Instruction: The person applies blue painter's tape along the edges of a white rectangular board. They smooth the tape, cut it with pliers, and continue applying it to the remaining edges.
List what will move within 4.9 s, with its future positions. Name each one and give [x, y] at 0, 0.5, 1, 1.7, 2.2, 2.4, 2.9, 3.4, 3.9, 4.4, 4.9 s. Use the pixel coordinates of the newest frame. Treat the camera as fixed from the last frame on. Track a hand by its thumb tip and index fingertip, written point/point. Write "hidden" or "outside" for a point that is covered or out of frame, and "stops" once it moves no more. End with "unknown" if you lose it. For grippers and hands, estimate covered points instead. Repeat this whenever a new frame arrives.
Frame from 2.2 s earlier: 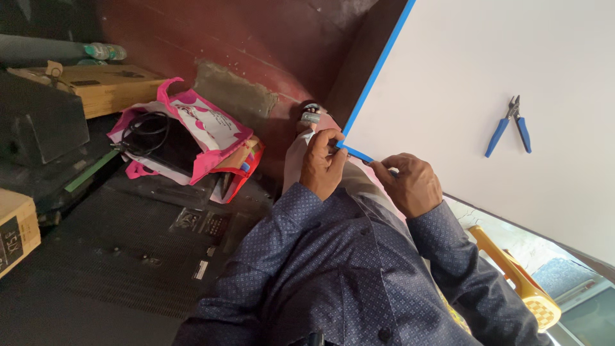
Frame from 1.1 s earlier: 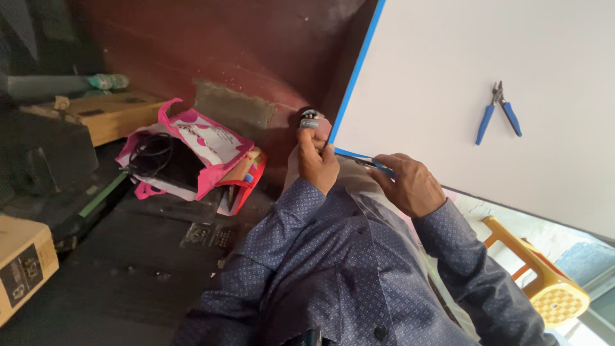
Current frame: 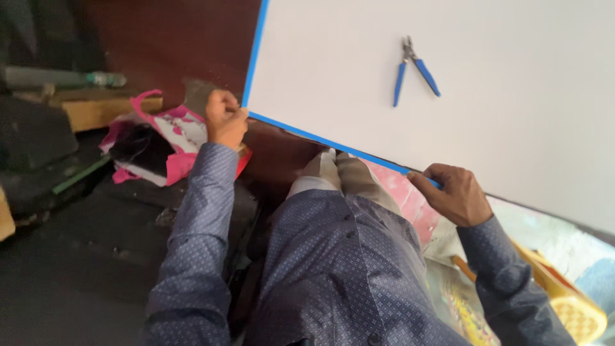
roll of blue tape: [428, 180] [506, 202] [523, 203] [525, 207] [541, 208] [534, 203] [521, 195] [521, 191] stops
left hand: [244, 110]/[234, 100] [252, 111]/[241, 102] [250, 108]/[240, 99] [259, 107]/[249, 101] [263, 106]/[253, 98] [262, 107]/[253, 100] [263, 109]/[253, 102] [264, 110]/[255, 103] [264, 109]/[255, 103] [266, 109]/[257, 103] [283, 121]/[284, 112]
right hand: [412, 177]/[423, 186] [490, 199]/[497, 204] [508, 201]/[517, 206] [526, 195]/[529, 210] [536, 199]/[546, 213] [510, 196]/[532, 209] [505, 186]/[526, 207] [506, 181]/[527, 202] [506, 183]/[526, 205] [507, 184]/[529, 205] [512, 184]/[536, 208]

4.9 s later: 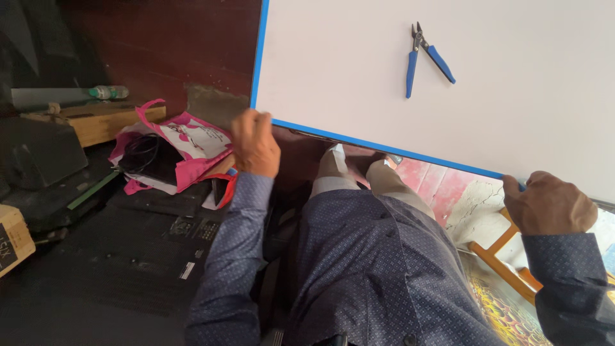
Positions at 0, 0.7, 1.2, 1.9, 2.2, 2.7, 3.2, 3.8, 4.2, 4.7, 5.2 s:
roll of blue tape: [525, 186] [523, 186] [520, 185] [512, 184] [513, 183] [511, 184] [513, 186] [523, 191] [524, 189] [519, 188] [518, 188]
left hand: [267, 124]/[266, 115] [330, 143]/[334, 135] [382, 154]/[389, 149] [407, 161]/[417, 156] [416, 164]/[425, 159] [423, 170]/[438, 163] [447, 178]/[456, 172] [450, 179]/[461, 173] [447, 177]/[464, 167] [441, 176]/[456, 168] [441, 178]/[459, 169]
right hand: [509, 178]/[535, 203] [505, 179]/[529, 197] [500, 178]/[523, 197] [491, 177]/[511, 195] [489, 176]/[509, 196] [488, 177]/[506, 194] [487, 178]/[504, 196] [487, 177]/[503, 195] [486, 176]/[501, 193] [484, 177]/[500, 191] [482, 176]/[497, 190]

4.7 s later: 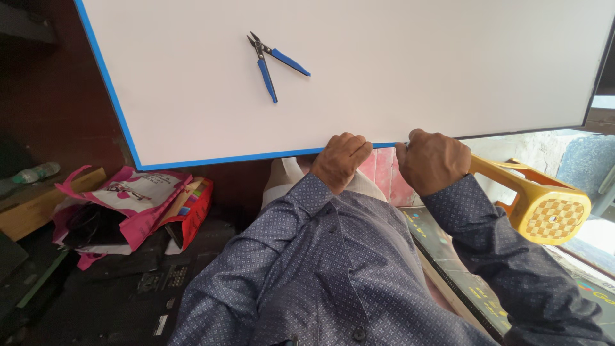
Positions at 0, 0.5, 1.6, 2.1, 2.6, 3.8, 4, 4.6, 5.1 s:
roll of blue tape: [430, 145] [430, 145] [485, 141] [570, 135] outside outside outside outside outside
left hand: [361, 157]/[370, 145] [362, 159]/[374, 145] [371, 156]/[382, 146] [353, 156]/[371, 143] [354, 160]/[375, 152] [361, 162]/[379, 151] [359, 167]/[376, 156] [385, 170]/[398, 158] [525, 167]/[543, 129]
right hand: [396, 146]/[416, 153] [395, 145]/[414, 153] [463, 146]/[484, 149] [555, 143]/[569, 146] [601, 139]/outside outside outside outside outside

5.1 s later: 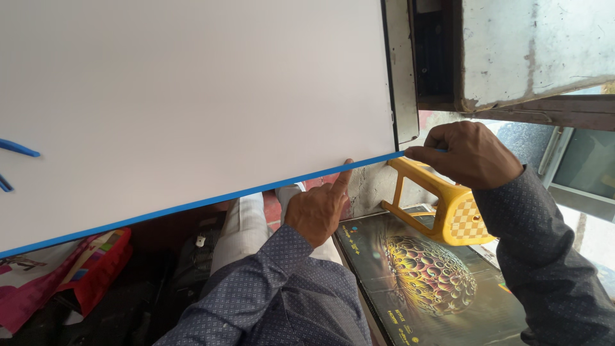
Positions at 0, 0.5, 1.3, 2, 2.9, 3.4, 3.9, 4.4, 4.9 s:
roll of blue tape: [432, 150] [432, 149] [434, 141] [417, 145] stops
left hand: [347, 198]/[346, 158] [348, 234]/[337, 234] [217, 210]/[197, 196] [219, 204]/[209, 190] [226, 194]/[232, 189] [220, 194]/[230, 190] [221, 193]/[228, 190] [221, 193]/[228, 191] [224, 197]/[229, 191]
right hand: [413, 153]/[431, 159] [412, 153]/[429, 157] [419, 153]/[416, 148] [396, 151]/[413, 155] [395, 153]/[412, 154] [395, 153]/[412, 156] stops

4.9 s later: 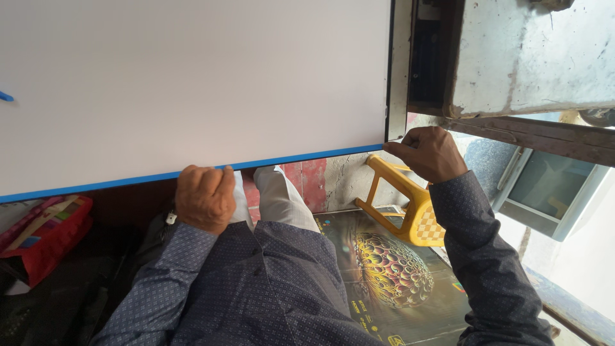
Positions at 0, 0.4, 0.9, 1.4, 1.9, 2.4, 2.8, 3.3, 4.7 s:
roll of blue tape: [410, 142] [407, 141] [403, 144] [404, 144] [398, 136] [393, 134] [391, 137] [391, 151] [391, 151]
blue-handled cutting pliers: [5, 96] [5, 96] [5, 96] [5, 96] [5, 96] [5, 96] [5, 96] [5, 96] [355, 195]
left hand: [223, 174]/[230, 169] [299, 162]/[304, 158] [357, 159]/[367, 149] [356, 159]/[371, 148] [356, 159]/[373, 146] [359, 158]/[370, 146] [356, 158]/[370, 145] [277, 154]/[281, 131] [372, 195]/[368, 189]
right hand: [389, 148]/[405, 151] [388, 148]/[404, 153] [386, 148]/[399, 152] [390, 148]/[399, 152] [389, 148]/[395, 142] [380, 156]/[387, 151] [376, 157]/[386, 143] [403, 159]/[407, 157] [377, 206]/[371, 203]

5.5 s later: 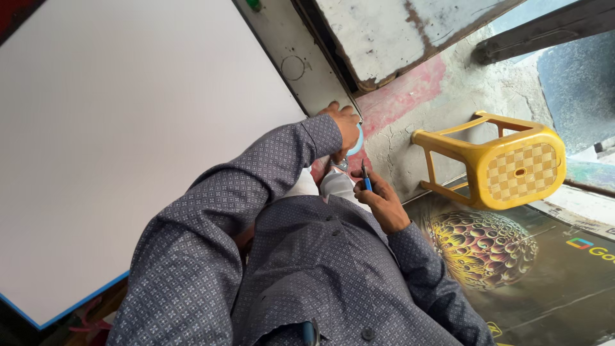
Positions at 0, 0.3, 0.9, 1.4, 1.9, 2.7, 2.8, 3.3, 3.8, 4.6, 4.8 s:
roll of blue tape: [350, 138] [362, 130] [358, 123] [357, 121] [360, 122] stops
blue-handled cutting pliers: [367, 180] [365, 189] [353, 174] [353, 174] [349, 171] [348, 170] [349, 170] [349, 169] [349, 169] [378, 169] [401, 152]
left hand: [331, 161]/[342, 145] [349, 153]/[341, 145] [344, 152]/[345, 145] [342, 151]/[346, 149] [349, 150]/[350, 144] [349, 150]/[351, 144] [349, 151]/[351, 144] [345, 151]/[347, 145] [345, 153]/[347, 147] [347, 152]/[349, 146] [350, 150]/[350, 143]
right hand: [360, 195]/[353, 177] [357, 199]/[350, 177] [339, 175]/[339, 157] [336, 175]/[338, 155] [333, 172]/[336, 154] [334, 173]/[338, 158] [333, 173]/[339, 159] [332, 168]/[343, 166] [333, 166]/[341, 165] [352, 168]/[364, 166] [374, 146]/[370, 147]

